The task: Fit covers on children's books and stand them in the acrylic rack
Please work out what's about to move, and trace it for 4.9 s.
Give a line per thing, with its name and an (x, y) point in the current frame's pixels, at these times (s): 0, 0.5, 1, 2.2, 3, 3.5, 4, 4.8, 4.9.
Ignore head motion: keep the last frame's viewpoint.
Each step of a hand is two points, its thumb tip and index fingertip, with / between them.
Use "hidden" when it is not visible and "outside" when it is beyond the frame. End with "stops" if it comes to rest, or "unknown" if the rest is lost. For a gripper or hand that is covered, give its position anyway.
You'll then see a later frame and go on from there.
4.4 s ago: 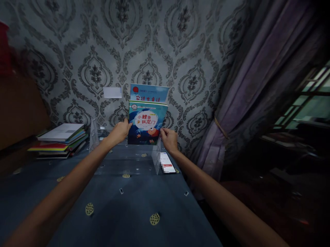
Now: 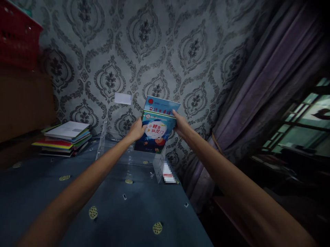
left hand: (145, 125)/(145, 118) (146, 126)/(145, 117) (140, 132)/(136, 121) (145, 124)/(145, 117) stops
right hand: (171, 109)/(168, 114) (170, 111)/(168, 116) (174, 118)/(172, 123) (174, 105)/(171, 112) (171, 111)/(168, 115) (170, 114)/(169, 117) (169, 116)/(170, 117) unknown

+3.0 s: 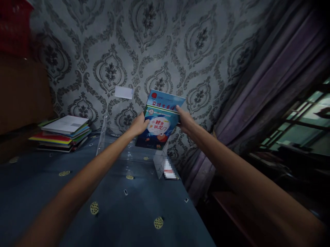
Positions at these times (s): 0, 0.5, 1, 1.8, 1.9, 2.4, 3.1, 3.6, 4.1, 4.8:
white booklet with gray patch: (66, 123) (66, 123) (66, 123) (66, 123) (66, 123) (66, 123) (68, 123) (61, 127) (73, 159) (96, 223)

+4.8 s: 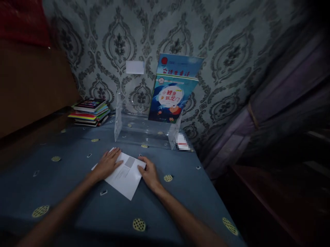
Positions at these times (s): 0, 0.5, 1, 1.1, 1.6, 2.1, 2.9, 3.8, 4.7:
white booklet with gray patch: (122, 172) (131, 170) (127, 169) (128, 169) (130, 167) (124, 171) (125, 173) (120, 171) (127, 168)
left hand: (123, 161)/(123, 152) (117, 159)/(117, 154) (117, 159)/(117, 155) (117, 159)/(118, 155) (130, 188)/(134, 175) (114, 169)/(122, 169) (118, 173)/(123, 168) (122, 199)/(119, 182) (123, 179)/(119, 185)
right hand: (139, 167)/(137, 159) (147, 156)/(145, 152) (132, 166)/(137, 155) (142, 166)/(145, 156) (144, 167)/(145, 156) (133, 207)/(131, 196) (133, 157)/(129, 151) (138, 170)/(135, 163) (152, 165)/(147, 159)

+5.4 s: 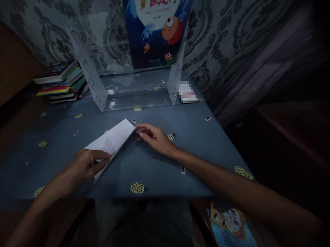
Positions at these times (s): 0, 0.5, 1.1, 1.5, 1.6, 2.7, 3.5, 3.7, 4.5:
white booklet with gray patch: (110, 144) (114, 146) (115, 145) (123, 138) (121, 138) (119, 138) (123, 139) (124, 141) (123, 141)
left hand: (109, 159)/(112, 163) (110, 161)/(113, 166) (111, 162)/(112, 168) (112, 166)/(118, 159) (116, 167)/(121, 158) (118, 164)/(120, 164) (119, 140)/(116, 130) stops
right hand: (139, 134)/(133, 128) (139, 135)/(133, 130) (137, 134)/(135, 135) (146, 122)/(144, 120) (146, 119)/(143, 116) (129, 164)/(129, 161) (132, 144)/(127, 137) (117, 129)/(111, 123) (130, 139)/(130, 134)

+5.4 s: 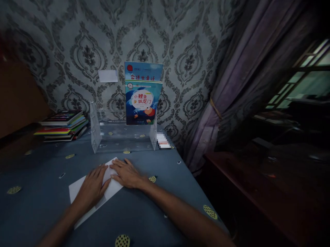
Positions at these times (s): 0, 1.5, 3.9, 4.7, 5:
white booklet with gray patch: (97, 190) (103, 170) (115, 182) (116, 157) (116, 154)
left hand: (108, 178)/(108, 168) (87, 182)/(91, 177) unknown
right hand: (109, 177)/(108, 168) (127, 154)/(124, 162) (124, 173)/(122, 173) (128, 161)/(128, 165) (130, 160)/(130, 161)

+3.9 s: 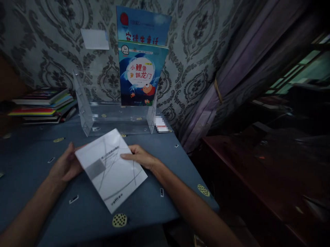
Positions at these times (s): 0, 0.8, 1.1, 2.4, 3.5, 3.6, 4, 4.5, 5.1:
white booklet with gray patch: (111, 167) (111, 141) (111, 138) (139, 92) (140, 97) stops
right hand: (121, 157)/(119, 157) (125, 145)/(124, 149) (127, 143)/(127, 145) (152, 100)/(151, 100) (153, 101)/(153, 101) (154, 101)/(153, 101) (159, 100)/(157, 99) (153, 103)/(156, 97) (153, 104)/(158, 100)

